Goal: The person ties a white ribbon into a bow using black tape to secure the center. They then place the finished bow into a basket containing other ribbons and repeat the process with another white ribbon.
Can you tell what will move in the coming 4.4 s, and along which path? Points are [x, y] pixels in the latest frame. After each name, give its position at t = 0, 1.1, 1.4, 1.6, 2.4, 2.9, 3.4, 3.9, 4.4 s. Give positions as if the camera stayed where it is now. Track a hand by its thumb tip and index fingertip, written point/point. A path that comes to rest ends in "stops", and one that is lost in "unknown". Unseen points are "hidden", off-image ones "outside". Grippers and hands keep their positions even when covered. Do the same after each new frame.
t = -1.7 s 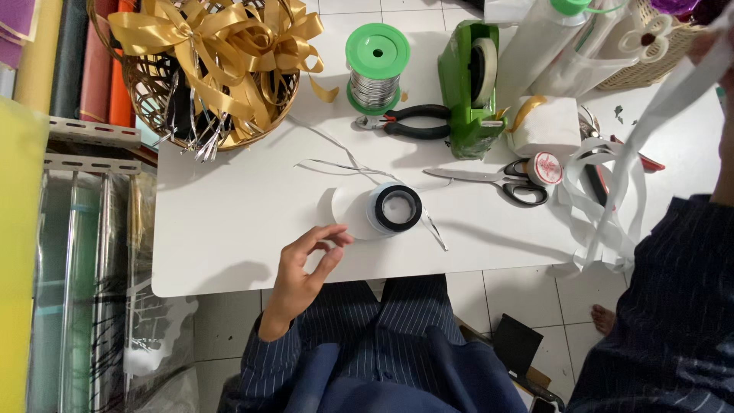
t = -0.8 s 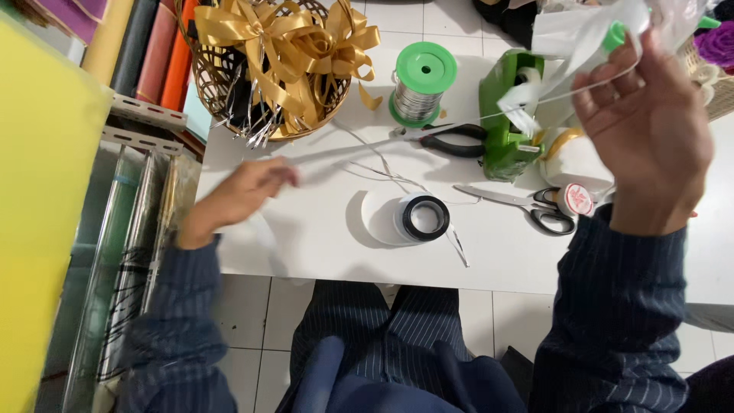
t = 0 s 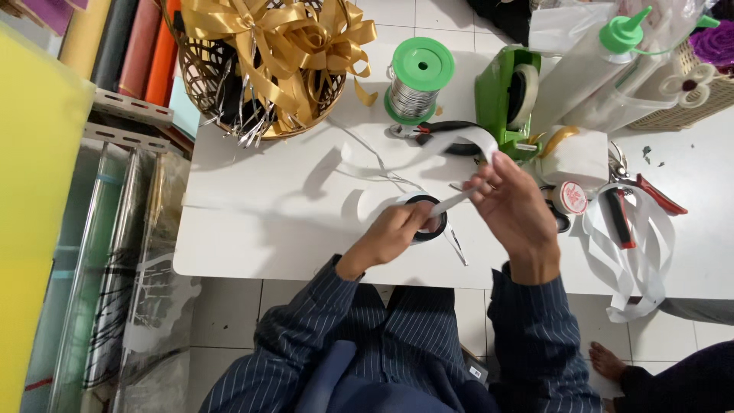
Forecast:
white satin ribbon: [447, 204] [412, 229] [414, 226] [413, 227] [414, 230] [409, 209] [416, 206] [406, 206] [407, 205]
left hand: [429, 201]/[434, 230] [404, 236]/[395, 231] [407, 240]/[395, 224] [406, 238]/[400, 221] [397, 237]/[400, 237] [389, 207]/[376, 232] [389, 205]/[388, 221] [406, 207]/[401, 200] [401, 204]/[401, 202]
right hand: [498, 157]/[490, 160] [391, 272]/[402, 275] [385, 277]/[398, 276] [385, 280]/[400, 280] [426, 251]/[406, 244] [458, 235]/[458, 228] [483, 244]/[490, 219] [410, 223]/[418, 212] [408, 219]/[416, 214]

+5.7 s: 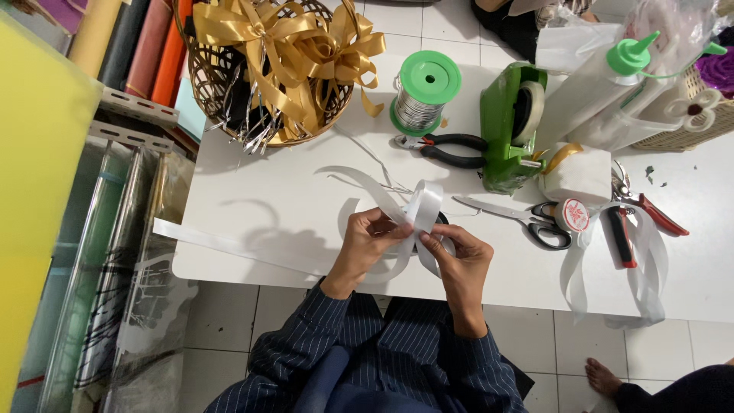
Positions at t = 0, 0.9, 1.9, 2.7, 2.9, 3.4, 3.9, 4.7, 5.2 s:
white satin ribbon: [417, 218] [411, 223] [419, 221] [420, 216] [423, 215] [421, 217] [416, 223] [406, 226] [379, 207]
left hand: [419, 228]/[410, 220] [424, 231]/[414, 241] [431, 239]/[421, 222] [406, 217]/[407, 238] [413, 221]/[414, 236] [414, 224]/[415, 243] [413, 233]/[410, 248] [409, 226]/[405, 227] [378, 201]/[373, 197]
right hand: [418, 235]/[427, 229] [429, 226]/[443, 215] [438, 229]/[440, 225] [436, 228]/[438, 224] [443, 227]/[444, 223] [425, 236]/[437, 215] [420, 231]/[435, 204] [421, 232]/[443, 207] [397, 287]/[400, 281]

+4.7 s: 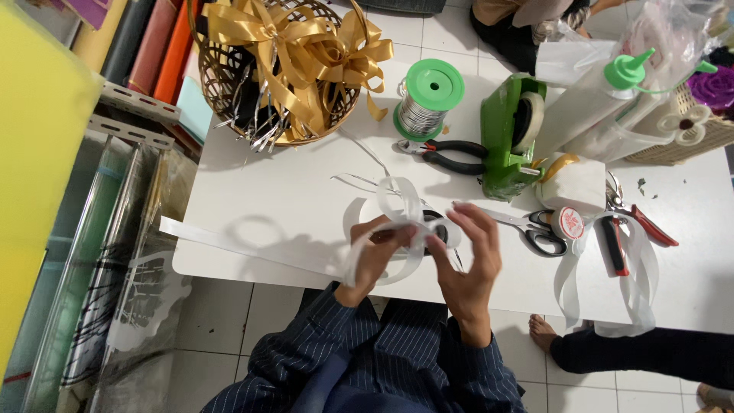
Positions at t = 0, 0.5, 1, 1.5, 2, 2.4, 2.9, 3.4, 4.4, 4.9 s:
white satin ribbon: [413, 227] [386, 208] [353, 184] [392, 201] [404, 208] [425, 230] [430, 232] [434, 239] [426, 272] [426, 227]
left hand: [415, 227]/[410, 228] [384, 202]/[378, 198] [344, 184]/[341, 192] [386, 197]/[387, 192] [401, 205]/[400, 212] [435, 236]/[429, 231] [437, 240]/[428, 235] [432, 248]/[413, 259] [419, 274]/[406, 272] [426, 231]/[420, 228]
right hand: [428, 232]/[451, 208] [402, 287]/[405, 280] [529, 322]/[513, 277] [412, 302]/[408, 303] [457, 300]/[447, 296] [432, 242]/[441, 225] [435, 239]/[446, 215] [453, 228]/[470, 198] [531, 167]/[531, 169] [429, 224]/[438, 204]

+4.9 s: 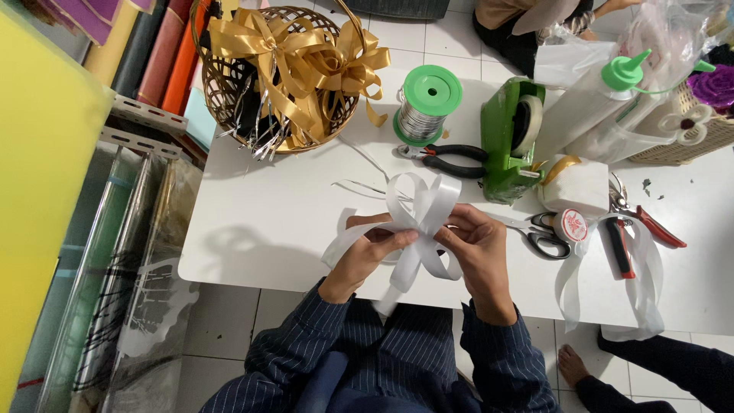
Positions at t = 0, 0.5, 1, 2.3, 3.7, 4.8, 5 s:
white satin ribbon: [422, 232] [418, 229] [417, 230] [333, 210] [353, 196] [403, 231] [405, 233]
silver twist tie: hidden hidden hidden [409, 151] [424, 252] [414, 241] [409, 239]
left hand: [421, 235]/[415, 233] [420, 226]/[412, 232] [417, 229]/[407, 226] [328, 208]/[323, 208] [350, 188]/[352, 202] [404, 229]/[402, 236] [406, 236]/[402, 243]
right hand: [426, 229]/[435, 208] [412, 235]/[425, 217] [413, 236]/[428, 222] [434, 177]/[432, 171] [452, 253]/[460, 276] [427, 235]/[431, 240] [428, 230]/[435, 233]

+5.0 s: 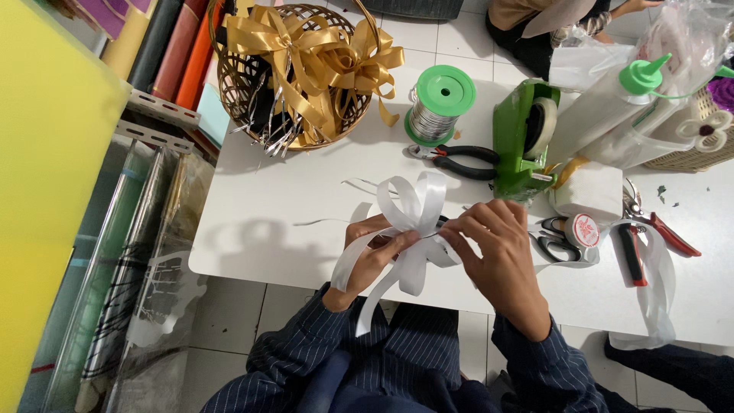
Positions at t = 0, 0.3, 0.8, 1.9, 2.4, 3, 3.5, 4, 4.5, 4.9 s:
white satin ribbon: [417, 232] [420, 232] [419, 234] [423, 240] [419, 233] [424, 228] [432, 241] [444, 251] [448, 255] [453, 264]
silver twist tie: [422, 237] [422, 235] [426, 237] [426, 244] [419, 237] [420, 234] [419, 242] [417, 250] [408, 246] [410, 250]
left hand: [418, 234]/[414, 242] [419, 235]/[416, 244] [425, 237]/[416, 249] [421, 243]/[419, 243] [418, 235]/[417, 237] [416, 234]/[408, 234] [421, 240]/[416, 239] [425, 251]/[426, 255] [430, 243]/[426, 244] [435, 252]/[431, 249]
right hand: [440, 229]/[447, 233] [436, 228]/[440, 231] [448, 220]/[445, 225] [428, 253]/[426, 245] [425, 239]/[423, 235] [430, 233]/[427, 224] [433, 254]/[430, 247] [438, 258]/[434, 229] [444, 255]/[440, 237] [425, 268]/[430, 254]

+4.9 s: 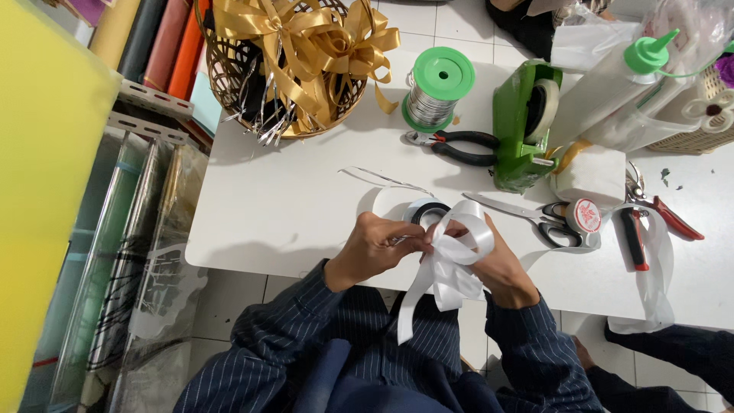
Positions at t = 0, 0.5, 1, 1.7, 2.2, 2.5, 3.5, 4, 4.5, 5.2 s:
white satin ribbon: [451, 252] [468, 252] [479, 254] [468, 251] [468, 245] [473, 249] [455, 218] [432, 201] [440, 193] [424, 200]
silver twist tie: [406, 239] [427, 229] [425, 229] [424, 229] [350, 229] [351, 222] [422, 216] [425, 234] [402, 255] [428, 257]
left hand: [432, 240]/[427, 238] [431, 232]/[434, 217] [447, 238]/[459, 230] [444, 238]/[445, 245] [445, 232]/[446, 224] [447, 229]/[453, 220] [419, 221]/[418, 243] [421, 242]/[418, 268] [389, 231]/[391, 182] [425, 203]/[429, 200]
right hand: [422, 257]/[427, 242] [460, 234]/[451, 237] [469, 240]/[460, 241] [446, 265]/[433, 245] [456, 233]/[449, 231] [461, 223]/[452, 226] [458, 219]/[446, 235] [446, 207]/[455, 212] [439, 210]/[438, 203] [444, 174]/[443, 166]

